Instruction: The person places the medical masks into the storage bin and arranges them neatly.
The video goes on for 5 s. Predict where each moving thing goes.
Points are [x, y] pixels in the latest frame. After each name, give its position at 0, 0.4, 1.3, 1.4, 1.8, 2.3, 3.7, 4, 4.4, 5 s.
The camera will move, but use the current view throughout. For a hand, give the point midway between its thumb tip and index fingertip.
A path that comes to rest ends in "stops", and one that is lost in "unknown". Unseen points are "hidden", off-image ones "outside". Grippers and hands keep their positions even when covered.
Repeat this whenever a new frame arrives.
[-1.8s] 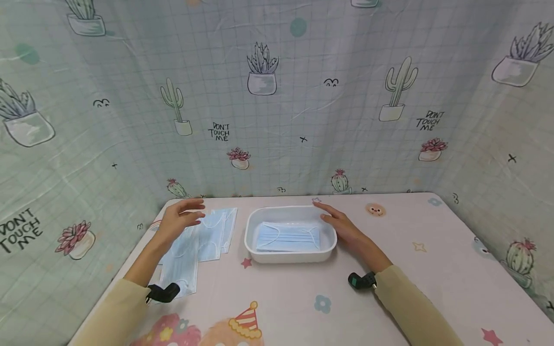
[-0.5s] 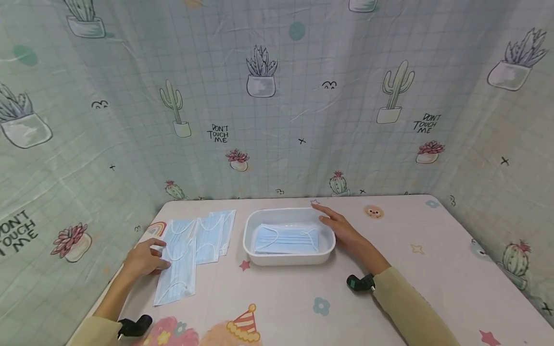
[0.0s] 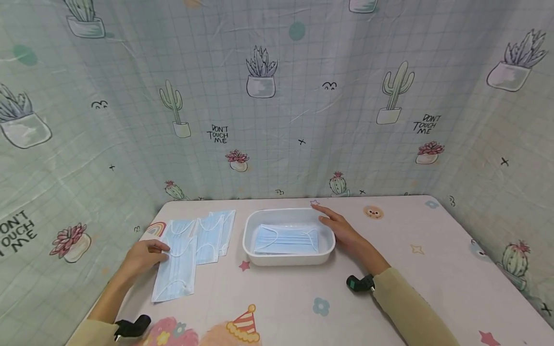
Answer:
light blue medical mask: [176, 270] [171, 263] [172, 254] [172, 251] [178, 241] [195, 230] [254, 216] [266, 218] [277, 220] [289, 234]
left hand: [163, 255] [165, 251] [169, 242] [171, 240] [176, 231] [192, 219] [253, 205] [265, 209] [277, 212] [288, 228]

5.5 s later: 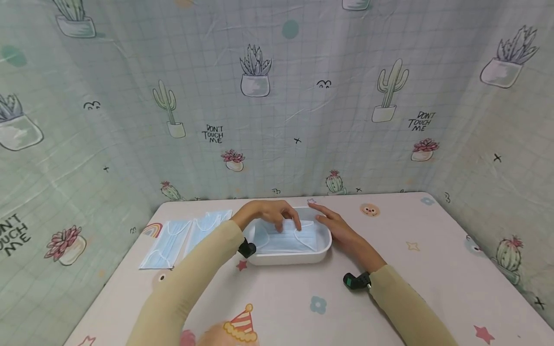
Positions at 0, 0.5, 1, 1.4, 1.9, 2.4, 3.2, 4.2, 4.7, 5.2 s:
left hand: [289, 231] [288, 232] [284, 226] [283, 225] [285, 226] [286, 225] [266, 217] [191, 220] [172, 226] [163, 234]

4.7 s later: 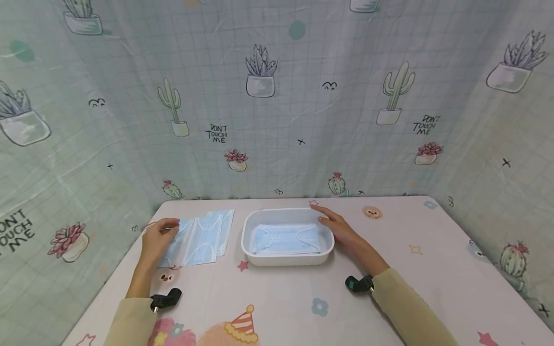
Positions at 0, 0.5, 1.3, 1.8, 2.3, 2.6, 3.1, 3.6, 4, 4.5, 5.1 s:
light blue medical mask: [173, 245] [172, 243] [169, 242] [170, 242] [170, 240] [169, 239] [169, 234] [170, 229] [179, 223] [190, 223] [201, 220]
left hand: [174, 224] [165, 233] [154, 239] [154, 238] [158, 237] [157, 236] [156, 231] [158, 225] [168, 220] [180, 218] [190, 216]

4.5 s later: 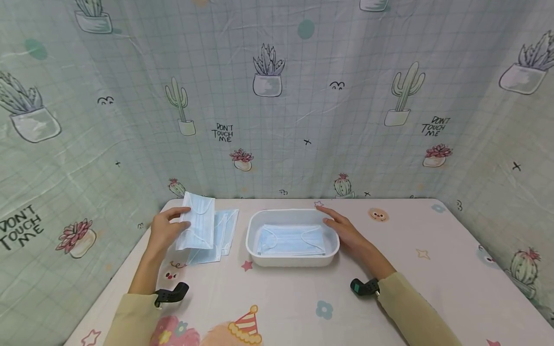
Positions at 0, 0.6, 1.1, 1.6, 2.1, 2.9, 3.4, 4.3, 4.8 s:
light blue medical mask: [196, 222] [207, 220] [215, 219] [222, 219] [228, 217] [250, 216] [261, 212] [279, 213] [291, 223]
left hand: [185, 217] [196, 215] [204, 214] [212, 214] [219, 211] [241, 209] [254, 204] [273, 204] [288, 213]

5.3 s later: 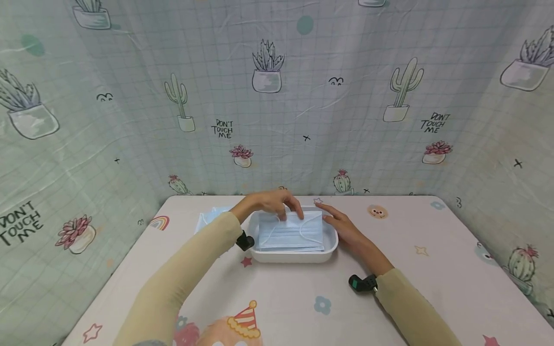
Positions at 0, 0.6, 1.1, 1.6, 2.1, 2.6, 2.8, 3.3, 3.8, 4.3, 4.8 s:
light blue medical mask: [204, 220] [204, 220] [204, 220] [204, 220] [204, 220] [204, 220] [204, 220] [204, 220] [204, 220] [204, 220] [204, 237]
left hand: [291, 220] [290, 224] [288, 221] [288, 224] [287, 215] [255, 196] [236, 194] [200, 207] [192, 222] [192, 227] [192, 229]

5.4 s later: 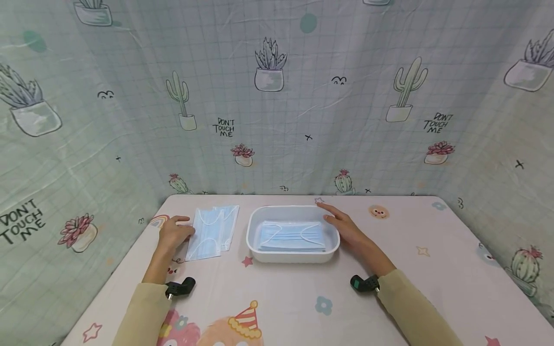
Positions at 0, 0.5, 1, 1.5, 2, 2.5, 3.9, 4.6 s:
light blue medical mask: [205, 235] [201, 233] [205, 233] [204, 232] [205, 231] [203, 227] [215, 215] [244, 209]
left hand: [187, 226] [187, 227] [195, 231] [195, 231] [197, 232] [194, 228] [208, 211] [237, 203]

